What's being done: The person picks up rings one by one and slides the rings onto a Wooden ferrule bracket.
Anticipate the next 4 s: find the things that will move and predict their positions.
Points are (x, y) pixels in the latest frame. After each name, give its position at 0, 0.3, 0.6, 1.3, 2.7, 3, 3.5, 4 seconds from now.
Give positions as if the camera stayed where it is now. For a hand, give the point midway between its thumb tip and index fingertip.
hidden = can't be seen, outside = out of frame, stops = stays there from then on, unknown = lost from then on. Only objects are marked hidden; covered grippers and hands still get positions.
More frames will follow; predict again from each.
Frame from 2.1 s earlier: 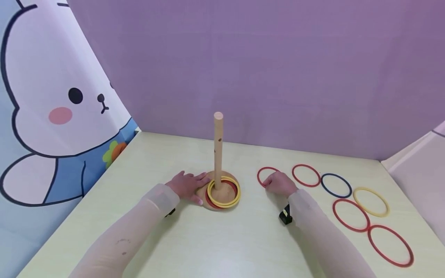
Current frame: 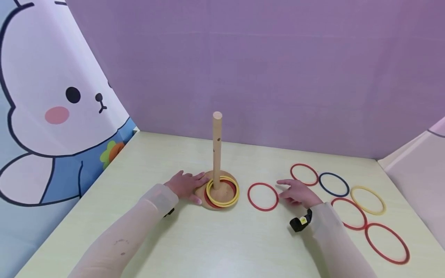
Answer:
red plastic ring: (263, 196) (263, 196) (263, 196) (262, 198) (259, 190) (258, 183) (254, 168) (251, 150)
right hand: (276, 191) (274, 191) (271, 193) (269, 194) (268, 185) (267, 178) (264, 162) (263, 144)

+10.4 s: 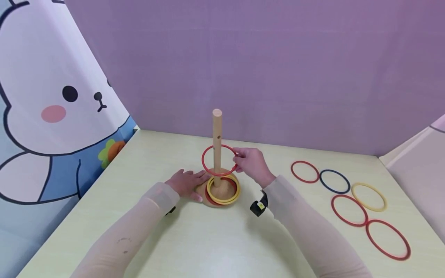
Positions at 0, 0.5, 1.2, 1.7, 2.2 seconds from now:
red plastic ring: (220, 160) (221, 170) (221, 183) (222, 187) (222, 187)
right hand: (231, 154) (232, 165) (231, 176) stops

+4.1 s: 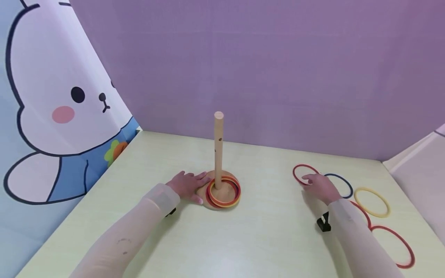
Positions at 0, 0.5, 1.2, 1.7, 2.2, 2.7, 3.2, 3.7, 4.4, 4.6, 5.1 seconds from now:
red plastic ring: (307, 175) (307, 175) (301, 182) (294, 200) (295, 200) (295, 200) (295, 200) (295, 199) (297, 197) (296, 193) (286, 178)
right hand: (301, 184) (305, 186) (301, 196) (294, 216) (305, 200) (309, 201) (306, 201) (305, 201) (309, 196) (307, 191) (296, 174)

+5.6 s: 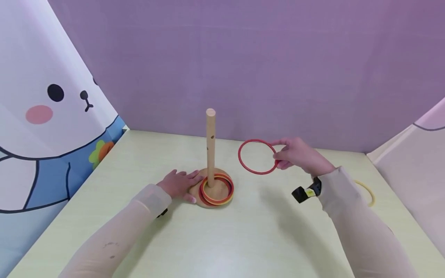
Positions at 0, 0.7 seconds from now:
red plastic ring: (258, 157) (251, 140)
right hand: (270, 152) (265, 134)

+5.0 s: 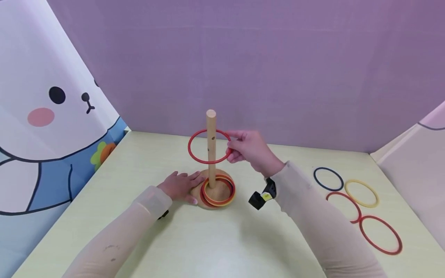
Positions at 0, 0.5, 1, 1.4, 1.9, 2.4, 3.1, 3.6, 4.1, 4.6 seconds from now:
red plastic ring: (210, 146) (208, 153) (209, 162) (210, 169) (211, 177) (213, 184) (215, 188) stops
right hand: (223, 138) (222, 147) (223, 156) (223, 163) (223, 171) (224, 178) (226, 181) (228, 182) (229, 184) (252, 185)

